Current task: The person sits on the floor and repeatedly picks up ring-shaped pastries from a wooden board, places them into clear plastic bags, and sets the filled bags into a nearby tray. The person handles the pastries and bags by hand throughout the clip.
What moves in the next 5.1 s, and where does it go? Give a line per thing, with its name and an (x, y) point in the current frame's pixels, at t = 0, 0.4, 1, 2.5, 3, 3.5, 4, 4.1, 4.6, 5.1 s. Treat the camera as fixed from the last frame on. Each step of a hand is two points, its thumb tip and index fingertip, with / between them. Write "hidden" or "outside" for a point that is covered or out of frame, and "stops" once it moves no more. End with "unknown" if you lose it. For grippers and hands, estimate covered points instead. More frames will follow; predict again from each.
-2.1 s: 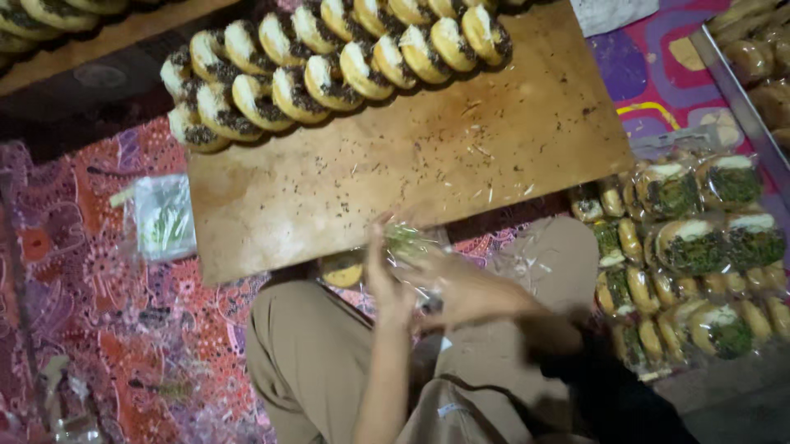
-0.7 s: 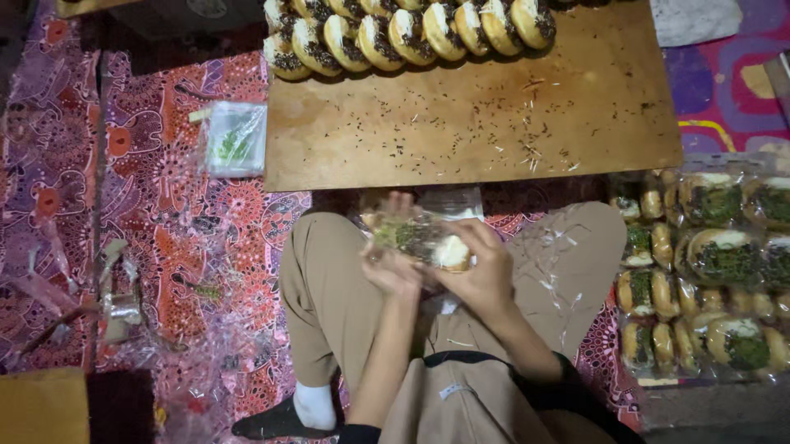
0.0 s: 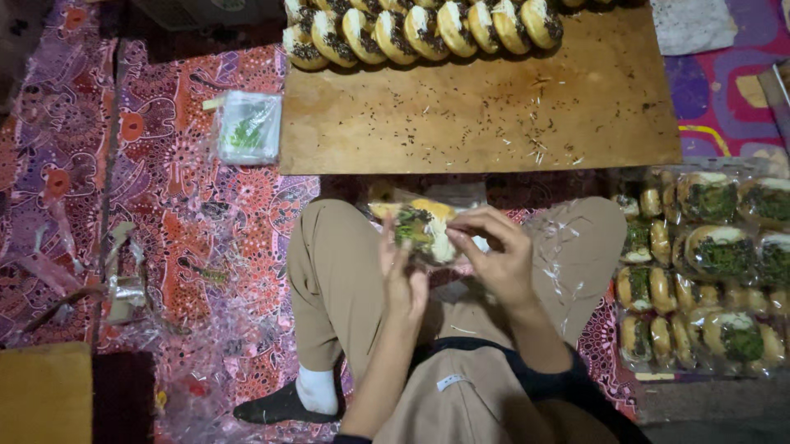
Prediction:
ring pastry with sprinkles and cream: (423, 232) (471, 283) (413, 257) (355, 260) (395, 209) (385, 209) stops
ring pastry with sprinkles and cream: (541, 22) (541, 22) (541, 22) (541, 22) (541, 22) (541, 22) (551, 19) (548, 20) (574, 100) (479, 198)
clear plastic bag with green print: (417, 231) (466, 293) (416, 258) (361, 264) (397, 212) (386, 211) stops
clear plastic bag with green print: hidden (457, 227) (457, 227) (457, 227) (451, 228) (513, 166) (434, 149) (444, 158) (403, 185) (395, 198)
left hand: (404, 241)/(392, 214) (450, 284)/(444, 275) (417, 300)/(409, 297) (330, 273)/(328, 276) (375, 199)/(363, 192) (512, 232)/(514, 206) (375, 166)/(378, 161) (380, 175)/(382, 167) (343, 200)/(349, 186) (349, 197)/(372, 177)
right hand: (455, 242)/(454, 227) (486, 265)/(469, 252) (484, 261)/(476, 253) (402, 262)/(403, 266) (454, 231)/(454, 225) (491, 240)/(490, 208) (549, 17)/(596, 14) (534, 18)/(595, 4) (555, 135)/(615, 99) (479, 224)/(504, 169)

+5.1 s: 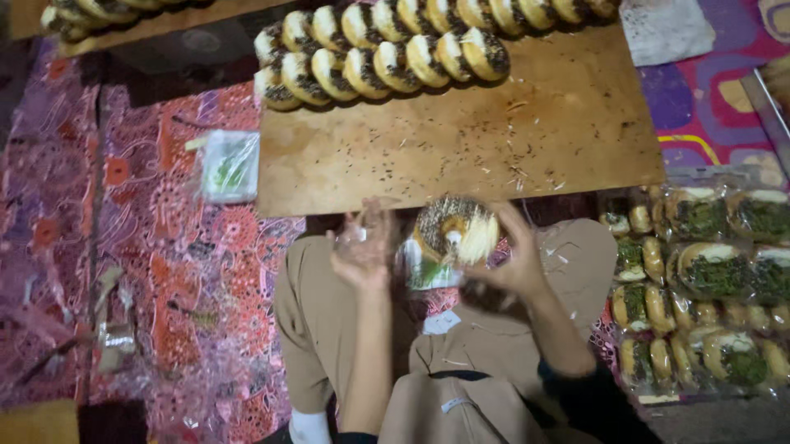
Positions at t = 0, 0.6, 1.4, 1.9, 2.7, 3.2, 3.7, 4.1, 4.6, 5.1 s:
ring pastry with sprinkles and cream: (370, 235) (370, 235) (370, 235) (370, 235) (370, 235) (370, 235) (386, 256) hidden hidden hidden
ring pastry with sprinkles and cream: (456, 232) (398, 277) (445, 332) (371, 324) (330, 287) (416, 298) (487, 279) (523, 293) outside outside
clear plastic bag with green print: (371, 237) (371, 237) (371, 237) (371, 237) (371, 237) (371, 237) (389, 257) hidden hidden hidden
clear plastic bag with green print: (367, 241) (405, 282) (443, 339) (373, 327) (332, 290) (416, 300) (489, 282) (521, 299) outside outside
left hand: (326, 232)/(350, 209) (367, 293)/(386, 232) (433, 369)/(423, 349) (362, 363)/(356, 351) (303, 308)/(300, 314) (368, 275)/(355, 259) (388, 263)/(388, 240) (513, 283)/(514, 254) (483, 274)/(475, 250) (401, 254)/(399, 249)
right hand: (457, 260)/(480, 201) (433, 311)/(438, 264) (463, 334)/(454, 317) (476, 285)/(466, 266) (362, 285)/(363, 286) (418, 309)/(420, 277) (499, 279)/(506, 255) (577, 299)/(589, 275) outside outside

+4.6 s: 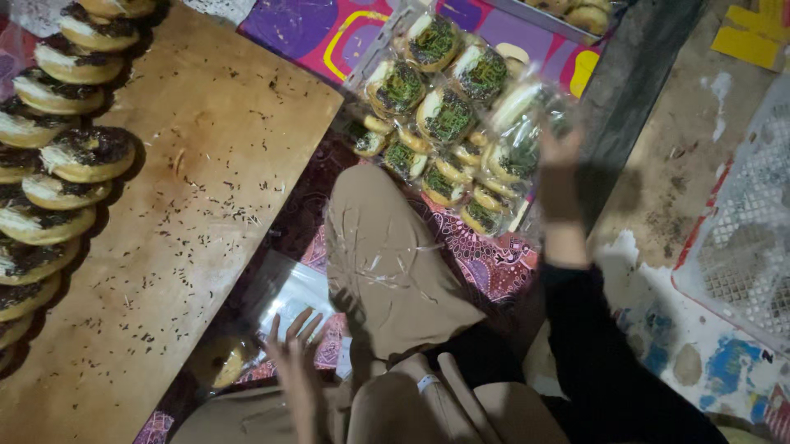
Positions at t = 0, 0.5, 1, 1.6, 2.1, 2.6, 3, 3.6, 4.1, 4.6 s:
ring pastry with sprinkles and cream: (528, 113) (513, 84) (518, 92) (518, 92) (518, 92) (518, 92) (518, 92) hidden hidden hidden
ring pastry with sprinkles and cream: (89, 154) (89, 154) (89, 154) (89, 154) (89, 154) (89, 154) (89, 154) (89, 154) (89, 154) (154, 171)
clear plastic bag with green print: (530, 116) (515, 86) (521, 94) (521, 94) (521, 94) (521, 94) (521, 94) hidden hidden hidden
clear plastic bag with green print: (296, 302) (296, 302) (296, 302) (296, 302) (296, 302) (296, 302) (296, 327) (312, 358) (206, 381) outside
ring pastry in clear wrapper: (225, 361) (225, 361) (236, 349) (258, 360) (510, 163) (549, 125) (506, 181) hidden hidden hidden
left hand: (295, 342)/(277, 320) (242, 383)/(243, 372) (253, 360)/(231, 348) (278, 372)/(239, 339) (364, 300)/(379, 270) (250, 416)/(259, 388) outside (256, 391)/(258, 384) outside outside
right hand: (535, 119)/(543, 104) (544, 62)/(552, 73) (543, 132)/(542, 144) (436, 211)/(443, 188) (530, 174)/(520, 168) (540, 105)/(549, 97) (298, 338)/(285, 327) (292, 387)/(281, 384) (142, 400)/(90, 369) (141, 211)/(125, 127)

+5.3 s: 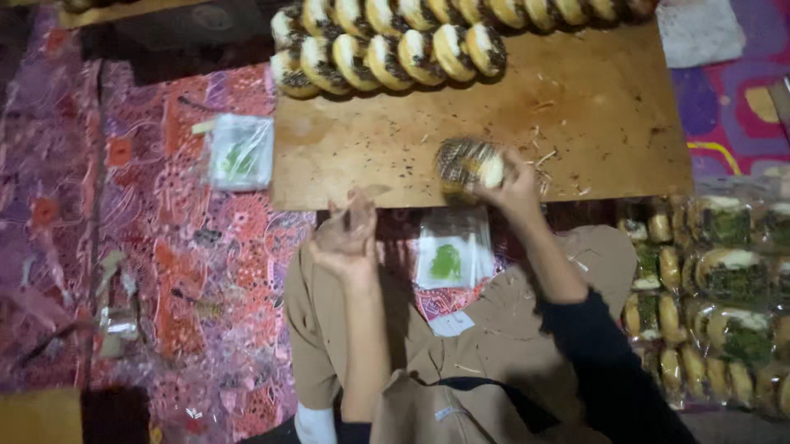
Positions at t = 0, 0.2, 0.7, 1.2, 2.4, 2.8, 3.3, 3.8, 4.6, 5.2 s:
ring pastry with sprinkles and cream: (469, 168) (418, 226) (425, 255) (397, 252) (385, 252) (445, 320) (449, 317) (359, 320) (387, 342) (367, 266)
clear plastic bag with green print: (349, 224) (350, 234) (372, 244) (395, 264) (381, 261) (445, 333) (446, 333) (361, 327) (388, 351) (371, 269)
left hand: (307, 226)/(330, 199) (315, 230)/(327, 201) (352, 253)/(344, 216) (353, 256)/(352, 227) (383, 270)/(396, 227) (403, 306)/(406, 285) (433, 373)/(425, 367) (342, 351)/(338, 343) (334, 331)/(332, 324) (344, 278)/(344, 287)
right hand: (471, 182)/(494, 147) (429, 254)/(438, 201) (423, 292)/(432, 235) (398, 302)/(417, 241) (415, 296)/(412, 270) (450, 323)/(431, 297) (453, 358)/(448, 342) (505, 254)/(507, 246) (411, 299)/(410, 301) (425, 254)/(432, 247)

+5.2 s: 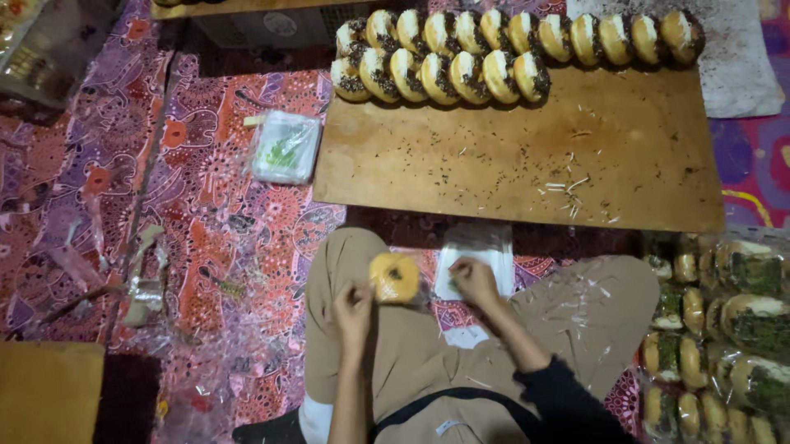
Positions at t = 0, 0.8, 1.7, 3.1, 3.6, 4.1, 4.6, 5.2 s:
ring pastry with sprinkles and cream: (394, 277) (416, 245) stops
ring pastry with sprinkles and cream: (532, 76) (532, 76) (552, 118) (434, 266) (427, 266) (445, 276) (447, 276) (412, 257)
clear plastic bag with green print: (397, 281) (417, 247) stops
clear plastic bag with green print: (474, 268) (527, 272) (394, 242) (450, 280) (438, 278) (449, 284) (447, 285) (414, 264)
left hand: (373, 285)/(371, 293) (547, 301)/(554, 285) (356, 234)/(364, 228) (396, 268)/(403, 224) (376, 263)/(405, 229) (405, 269)/(411, 226) (412, 273)/(407, 229) (370, 260)/(400, 226)
right hand: (449, 275)/(456, 269) (525, 313)/(525, 297) (539, 136)/(578, 87) (479, 305)/(485, 266) (494, 299)/(490, 277) (453, 300)/(454, 279) (449, 298)/(453, 284) (532, 294)/(535, 287)

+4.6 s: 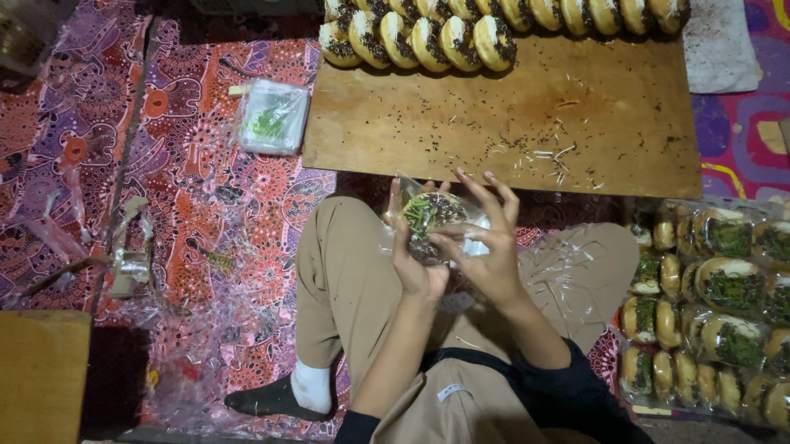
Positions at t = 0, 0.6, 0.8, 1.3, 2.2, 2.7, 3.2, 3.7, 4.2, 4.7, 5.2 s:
ring pastry with sprinkles and cream: (433, 224) (400, 214) (411, 220) (421, 219) (491, 245) (378, 247) (428, 281) (430, 298) (421, 294) (425, 285) (378, 279)
clear plastic bag with green print: (433, 223) (402, 213) (413, 219) (423, 219) (485, 247) (390, 248) (428, 284) (429, 299) (423, 293) (429, 285) (382, 280)
left hand: (399, 220)/(395, 182) (359, 215)/(388, 183) (369, 216)/(399, 184) (401, 225)/(420, 183) (481, 286)/(480, 271) (383, 281)/(382, 271) (426, 315)/(425, 298) (428, 335)/(420, 333) (427, 322)/(429, 306) (432, 310)/(425, 301) (344, 273)/(343, 265)
right hand: (435, 245)/(439, 231) (515, 248)/(518, 241) (503, 233)/(507, 216) (459, 246)/(464, 221) (500, 275)/(497, 255) (528, 222)/(518, 205) (444, 308)/(445, 295) (447, 324)/(440, 313) (444, 317)/(443, 303) (450, 309)/(444, 293) (537, 249)/(530, 237)

